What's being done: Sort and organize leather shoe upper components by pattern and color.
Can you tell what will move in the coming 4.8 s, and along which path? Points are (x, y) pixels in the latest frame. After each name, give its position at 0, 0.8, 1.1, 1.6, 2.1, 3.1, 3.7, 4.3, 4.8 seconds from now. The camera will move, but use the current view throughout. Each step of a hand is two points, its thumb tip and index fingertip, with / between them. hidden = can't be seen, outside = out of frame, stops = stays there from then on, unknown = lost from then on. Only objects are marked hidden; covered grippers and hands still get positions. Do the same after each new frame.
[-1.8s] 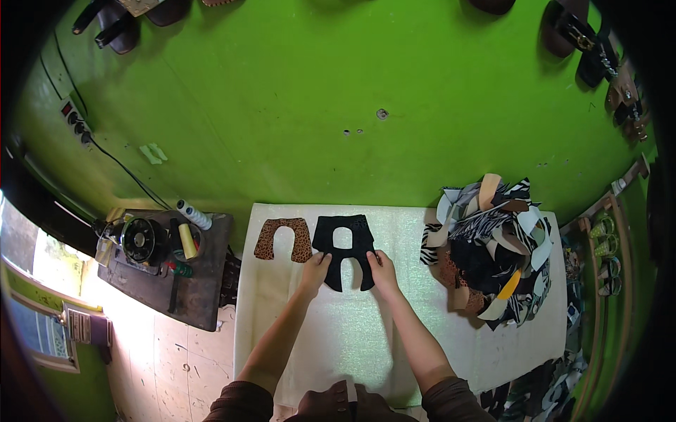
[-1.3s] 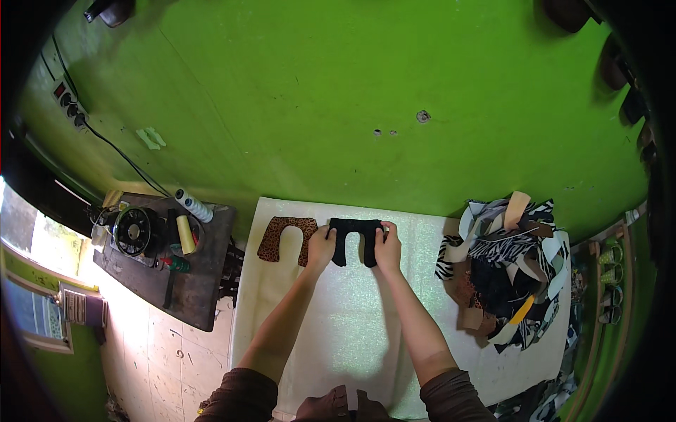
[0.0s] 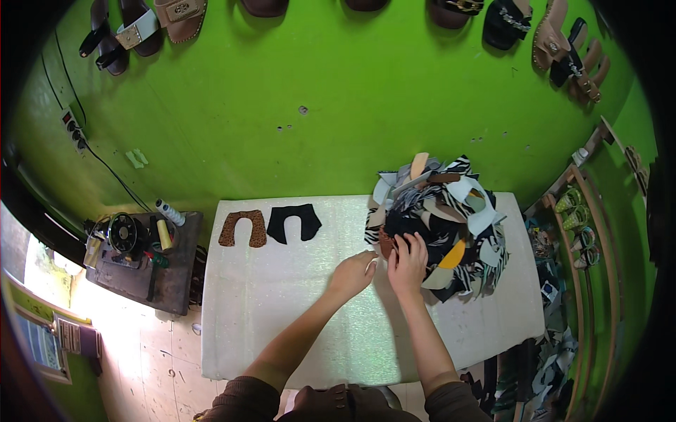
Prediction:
bunch of black leather uppers: hidden (413, 234) (414, 238) (407, 232) (408, 235) (379, 266) (355, 279) (394, 302) (382, 314)
left hand: (373, 263)/(374, 255) (396, 243)/(393, 234) (400, 240)/(394, 234) (403, 245)/(397, 241) (394, 236)/(392, 235) (372, 267)/(365, 252) (351, 278)/(345, 268) (392, 302)/(391, 288) (388, 314)/(390, 303)
right hand: (394, 252)/(398, 236) (437, 218)/(438, 217) (432, 220)/(433, 220) (412, 253)/(410, 244) (427, 254)/(426, 243) (381, 280)/(388, 263) (414, 295)/(414, 288) (387, 323)/(401, 308) (389, 320)/(392, 296)

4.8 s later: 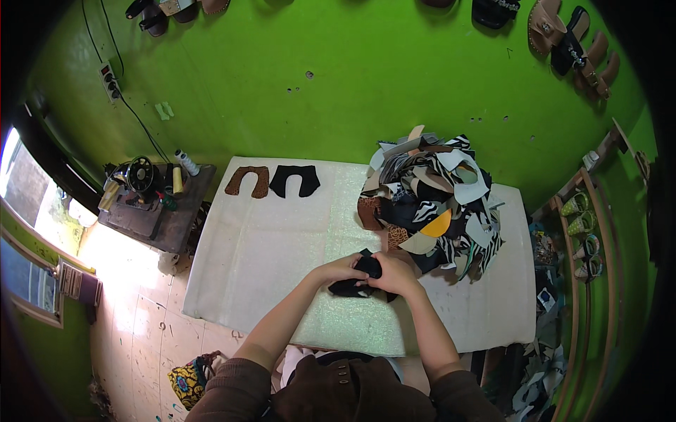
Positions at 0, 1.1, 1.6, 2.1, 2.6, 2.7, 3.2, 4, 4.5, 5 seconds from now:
black U-shaped leather upper: hidden (367, 264) (365, 265) (364, 265) (364, 267) (364, 268) (361, 272) (318, 266) (293, 242) (297, 196)
bunch of black leather uppers: (361, 274) (369, 267) (365, 260) stops
left hand: (368, 276)/(373, 268) (361, 263)/(360, 255) (359, 278)/(357, 257) (357, 275)/(358, 261) (355, 278)/(356, 270) (356, 278)/(356, 271) (339, 269)/(352, 271) (312, 275)/(317, 274) (288, 246)/(292, 253) (282, 206)/(283, 207)
right hand: (368, 282)/(375, 260) (386, 264)/(391, 253) (375, 274)/(378, 254) (372, 273)/(372, 262) (375, 277)/(375, 269) (376, 276)/(376, 269) (377, 274)/(371, 270) (331, 270)/(324, 263) (311, 252)/(307, 248) (313, 202)/(317, 199)

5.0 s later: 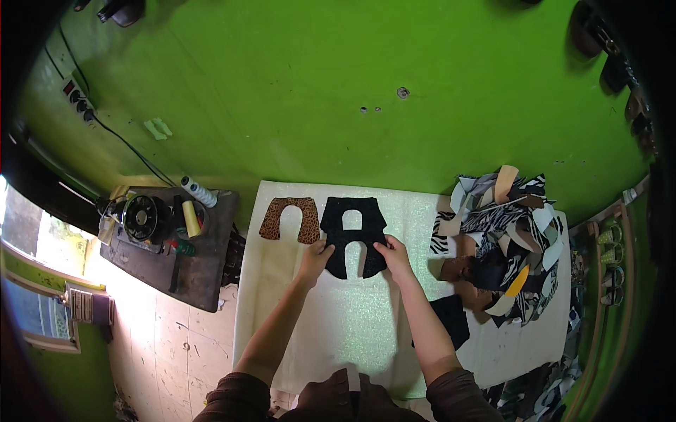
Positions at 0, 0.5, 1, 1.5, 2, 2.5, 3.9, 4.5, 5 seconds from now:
black U-shaped leather upper: (356, 239) (353, 209) stops
black U-shaped leather upper: hidden hidden hidden hidden hidden hidden (429, 309) (431, 321) (433, 323)
bunch of black leather uppers: (449, 318) (449, 318) (449, 318) (449, 318) (448, 326) (437, 320) (433, 318) (435, 330) (436, 330)
left hand: (334, 248)/(333, 246) (330, 212)/(329, 211) (328, 214)/(324, 207) (365, 295)/(366, 284) (398, 316)/(400, 306) (421, 320)/(420, 307) (418, 312)/(411, 295) (417, 325)/(420, 313) (426, 331)/(426, 320)
right hand: (374, 244)/(375, 236) (374, 216)/(376, 207) (378, 219)/(379, 208) (380, 298)/(375, 289) (420, 315)/(415, 304) (438, 320)/(436, 310) (441, 308)/(447, 299) (444, 319)/(449, 313) (444, 322)/(447, 317)

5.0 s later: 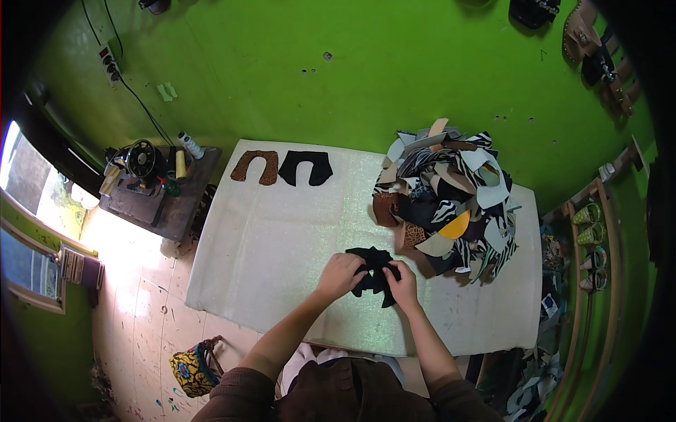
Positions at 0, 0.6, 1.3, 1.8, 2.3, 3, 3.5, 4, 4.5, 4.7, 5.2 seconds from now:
black U-shaped leather upper: (373, 268) (369, 263) (352, 258) (341, 257) (321, 228) (305, 179) (310, 163) (309, 162) stops
left hand: (365, 274)/(364, 261) (360, 264)/(359, 259) (340, 255)/(345, 254) (329, 261)/(335, 254) (309, 227)/(309, 225) (288, 188)/(290, 191) (290, 167)/(291, 169) (290, 167)/(287, 163) (305, 169)/(306, 152) (305, 171)/(308, 159) (310, 173)/(309, 157)
right hand: (386, 270)/(389, 265) (385, 258)/(385, 248) (357, 247)/(358, 242) (340, 264)/(337, 247) (336, 234)/(337, 229) (329, 191)/(330, 189) (329, 173)/(330, 171) (329, 173)/(335, 169) (314, 172)/(314, 152) (318, 165)/(316, 156) (315, 171)/(320, 154)

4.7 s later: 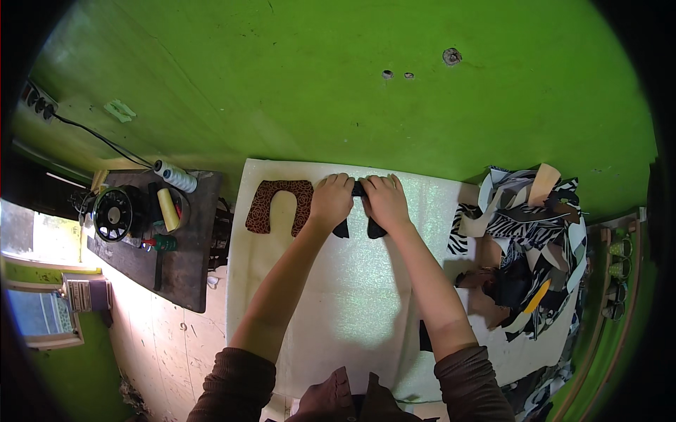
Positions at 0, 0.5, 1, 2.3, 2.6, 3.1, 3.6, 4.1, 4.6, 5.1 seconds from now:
black U-shaped leather upper: hidden hidden hidden (436, 330) (440, 342) (432, 334) (416, 319) (384, 305) (371, 254) (359, 192)
left hand: (347, 199)/(350, 181) (357, 205)/(353, 180) (361, 236)/(353, 210) (423, 329)/(426, 322) (430, 340)/(434, 331) (414, 331)/(413, 323) (391, 332)/(398, 316) (372, 327)/(373, 318) (345, 272)/(345, 266) (335, 208)/(329, 195)
right hand: (367, 193)/(364, 179) (365, 205)/(371, 180) (368, 237)/(376, 213) (439, 330)/(441, 320) (439, 345)/(447, 336) (448, 333)/(446, 324) (439, 325)/(430, 317) (405, 309)/(398, 302) (397, 257)/(396, 252) (386, 204)/(397, 189)

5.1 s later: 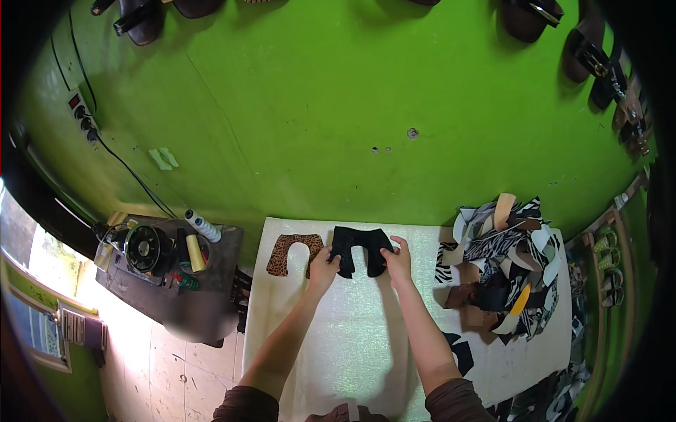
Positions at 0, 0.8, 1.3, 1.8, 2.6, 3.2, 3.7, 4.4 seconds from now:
bunch of black leather uppers: (459, 350) (459, 350) (459, 350) (459, 350) (459, 350) (451, 344) (448, 349) (405, 311)
left hand: (340, 257)/(334, 248) (339, 261)/(333, 255) (355, 263)/(352, 243) (355, 264)/(351, 245) (382, 327)/(377, 309) (417, 352)/(411, 335) (431, 338)/(429, 332) (419, 298)/(409, 288)
right hand: (381, 249)/(389, 237) (384, 260)/(389, 252) (360, 258)/(364, 239) (362, 260)/(367, 240) (391, 331)/(392, 313) (437, 345)/(445, 327) (440, 342)/(442, 335) (449, 312)/(451, 307)

